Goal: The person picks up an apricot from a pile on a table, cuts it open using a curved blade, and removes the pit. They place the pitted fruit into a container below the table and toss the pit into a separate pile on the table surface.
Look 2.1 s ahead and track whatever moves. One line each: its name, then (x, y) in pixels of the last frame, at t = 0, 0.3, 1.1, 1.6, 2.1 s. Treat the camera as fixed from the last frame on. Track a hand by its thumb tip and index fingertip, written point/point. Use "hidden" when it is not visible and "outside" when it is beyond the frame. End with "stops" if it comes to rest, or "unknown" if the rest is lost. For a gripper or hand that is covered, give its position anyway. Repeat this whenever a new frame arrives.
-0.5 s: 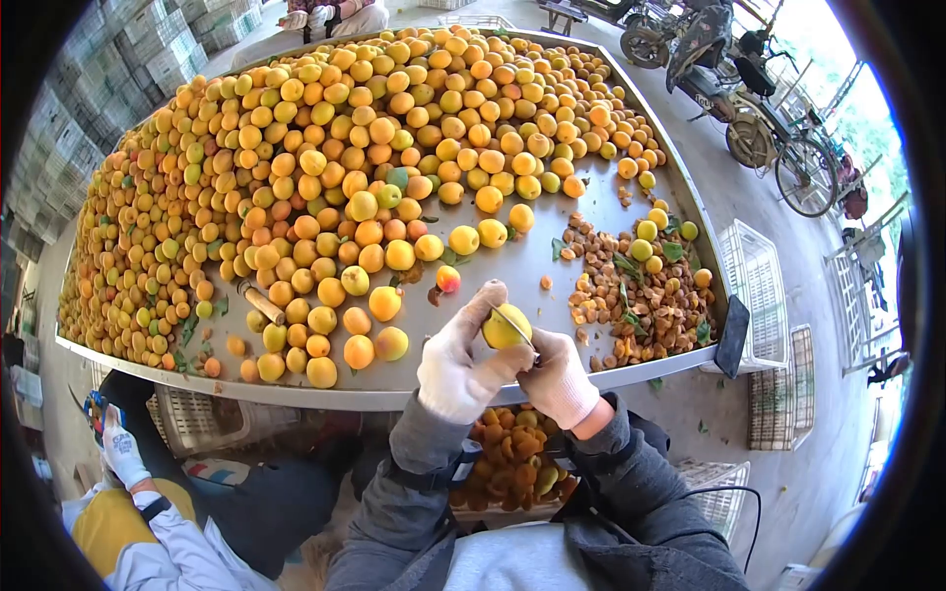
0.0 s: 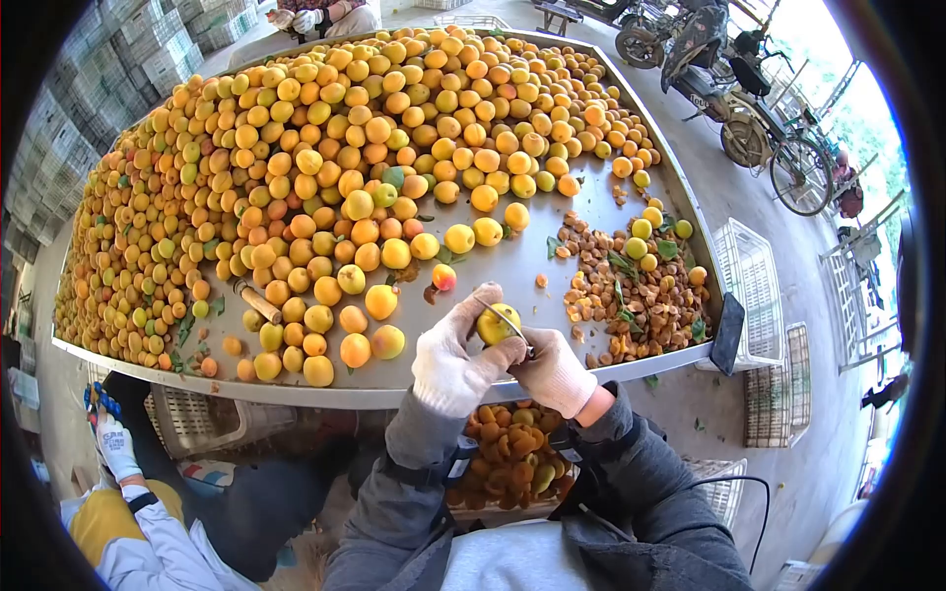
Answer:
small curved-blade knife: (519, 334) (524, 335) (510, 329) (525, 331) (543, 345)
left hand: (516, 337)/(492, 296) (519, 344)/(493, 299) (520, 352)/(493, 298) (534, 347)/(504, 296) (517, 339)/(497, 289)
right hand: (501, 356)/(492, 340) (509, 347)/(497, 327) (493, 377)/(482, 364) (509, 348)/(502, 331) (540, 364)/(532, 356)

